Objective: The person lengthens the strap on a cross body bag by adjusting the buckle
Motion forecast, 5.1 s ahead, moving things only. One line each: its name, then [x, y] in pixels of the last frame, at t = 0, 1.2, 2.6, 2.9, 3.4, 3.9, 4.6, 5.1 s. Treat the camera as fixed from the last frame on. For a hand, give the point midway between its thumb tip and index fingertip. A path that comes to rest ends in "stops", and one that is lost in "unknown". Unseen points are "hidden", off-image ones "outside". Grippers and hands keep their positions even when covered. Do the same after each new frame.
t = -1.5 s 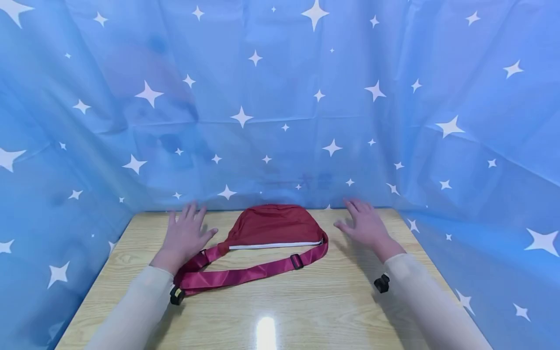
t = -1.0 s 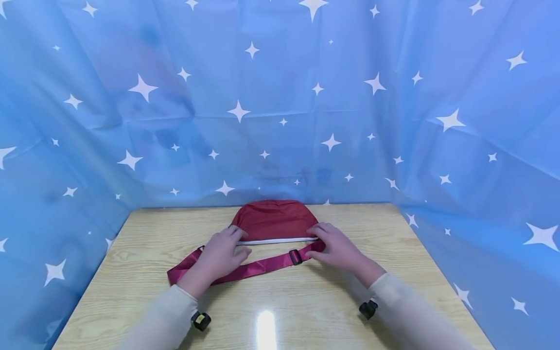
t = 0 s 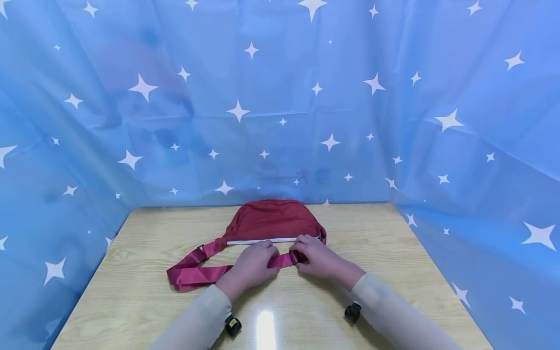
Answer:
left hand: [285, 264] [291, 250] [285, 251] [290, 249] [283, 248] [285, 252] [291, 251] [290, 250]

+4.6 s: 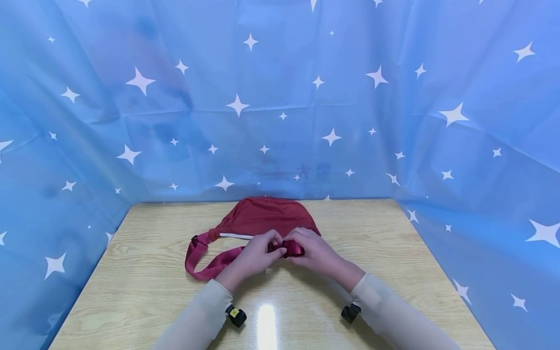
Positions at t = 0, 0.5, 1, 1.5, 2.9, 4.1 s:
right hand: [292, 251] [294, 250] [295, 250] [295, 251] [312, 243] [299, 243]

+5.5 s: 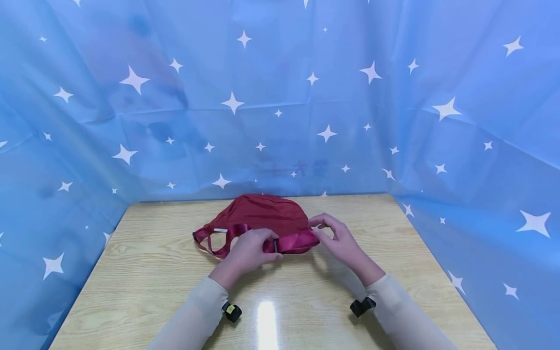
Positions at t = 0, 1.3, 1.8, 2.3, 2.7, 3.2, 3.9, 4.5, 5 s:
right hand: [316, 229] [307, 250] [302, 256] [304, 248] [305, 248] [310, 247] [316, 245] [310, 246] [297, 248]

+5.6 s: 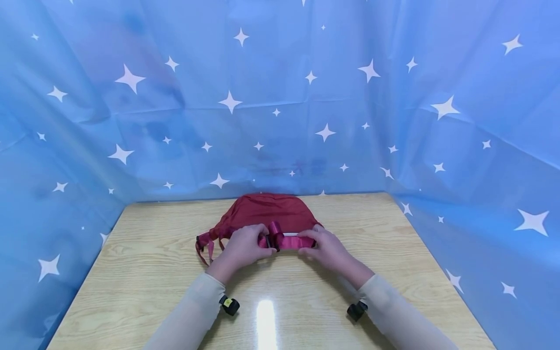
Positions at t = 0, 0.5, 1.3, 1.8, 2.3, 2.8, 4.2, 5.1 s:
right hand: [304, 245] [315, 245] [293, 243] [284, 244] [285, 244] [296, 244] [279, 243] [281, 243]

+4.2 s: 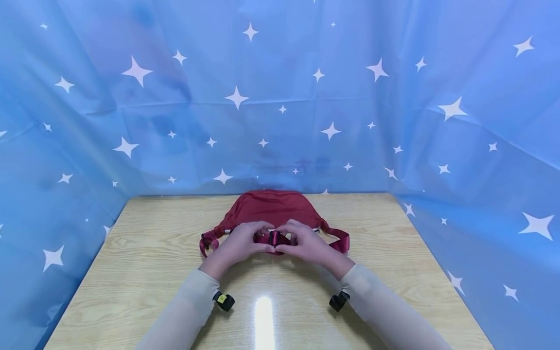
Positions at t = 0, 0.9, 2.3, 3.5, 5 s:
left hand: [282, 238] [275, 239] [277, 239] [272, 239] [269, 241]

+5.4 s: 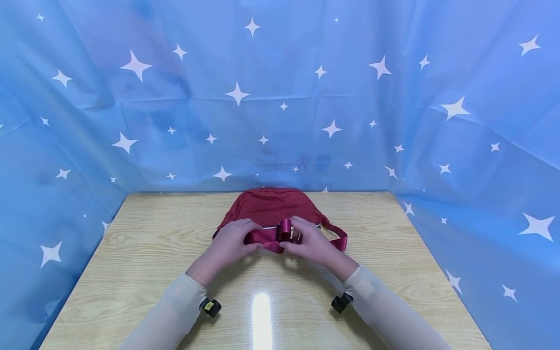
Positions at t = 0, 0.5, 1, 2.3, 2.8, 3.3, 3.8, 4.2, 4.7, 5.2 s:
left hand: [268, 238] [277, 237] [282, 238] [283, 238] [276, 238] [274, 239] [274, 239] [271, 238] [268, 238] [267, 238]
right hand: [289, 241] [285, 240] [286, 242] [283, 232] [291, 225] [284, 232] [280, 237] [282, 233] [288, 231] [294, 232]

